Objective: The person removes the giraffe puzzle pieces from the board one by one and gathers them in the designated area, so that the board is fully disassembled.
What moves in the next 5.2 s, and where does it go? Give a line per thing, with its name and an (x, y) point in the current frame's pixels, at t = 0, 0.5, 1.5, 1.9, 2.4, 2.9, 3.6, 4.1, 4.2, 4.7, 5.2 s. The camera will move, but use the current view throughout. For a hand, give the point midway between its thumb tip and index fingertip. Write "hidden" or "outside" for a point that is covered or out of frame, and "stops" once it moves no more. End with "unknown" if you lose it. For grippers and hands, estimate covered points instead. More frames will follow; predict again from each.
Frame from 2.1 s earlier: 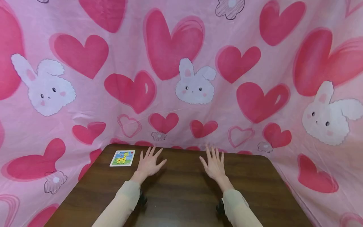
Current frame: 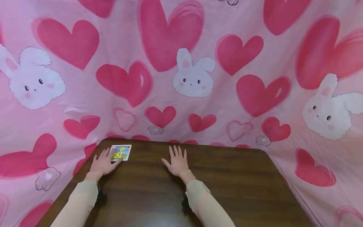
giraffe puzzle board: (120, 153) (120, 152) (139, 161) (143, 162) (146, 163) (150, 168) stops
blue puzzle piece with red sun: (128, 148) (128, 147) (147, 155) (151, 156) (154, 158) (158, 161) stops
blue and yellow giraffe head puzzle piece: (122, 148) (122, 148) (141, 155) (144, 156) (147, 158) (152, 162) stops
blue puzzle piece with white cloud: (115, 148) (115, 147) (134, 155) (138, 156) (140, 158) (145, 161) stops
left hand: (116, 156) (112, 158) (132, 168) (135, 166) (139, 168) (143, 172) stops
right hand: (166, 154) (160, 158) (156, 163) (151, 165) (152, 168) (157, 171) (158, 167) stops

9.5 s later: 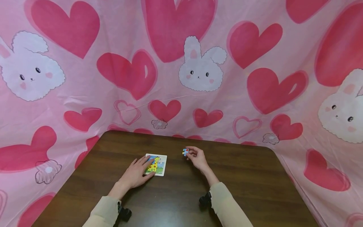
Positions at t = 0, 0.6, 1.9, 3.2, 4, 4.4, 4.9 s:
blue puzzle piece with red sun: (185, 152) (195, 152) (215, 159) stops
right hand: (186, 152) (196, 152) (217, 159) (192, 156) (160, 161) (158, 162) (157, 162)

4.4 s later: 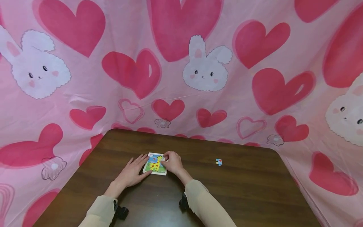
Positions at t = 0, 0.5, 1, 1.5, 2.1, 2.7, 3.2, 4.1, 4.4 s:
blue and yellow giraffe head puzzle piece: (159, 158) (159, 158) (159, 157) (159, 157) (160, 157) (160, 158) (164, 156) (193, 155) (195, 157)
right hand: (161, 161) (160, 161) (159, 160) (159, 159) (160, 160) (160, 159) (164, 157) (194, 156) (197, 159)

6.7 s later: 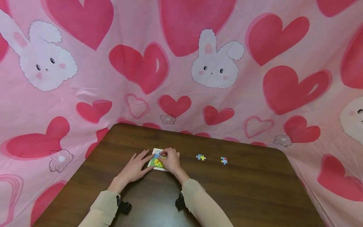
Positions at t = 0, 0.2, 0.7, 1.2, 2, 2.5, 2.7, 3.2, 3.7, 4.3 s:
blue puzzle piece with white cloud: (157, 152) (157, 152) (158, 152) (159, 152) (159, 153) (164, 151) (172, 150) (184, 151) stops
right hand: (158, 158) (158, 157) (159, 156) (160, 157) (160, 156) (166, 153) (173, 152) (185, 153) stops

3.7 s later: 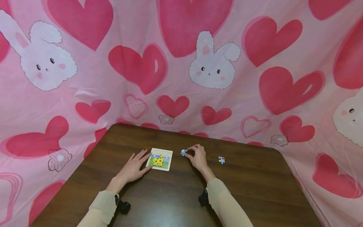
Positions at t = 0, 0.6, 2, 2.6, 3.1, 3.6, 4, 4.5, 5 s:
right hand: (186, 154) (184, 153) (154, 160) stops

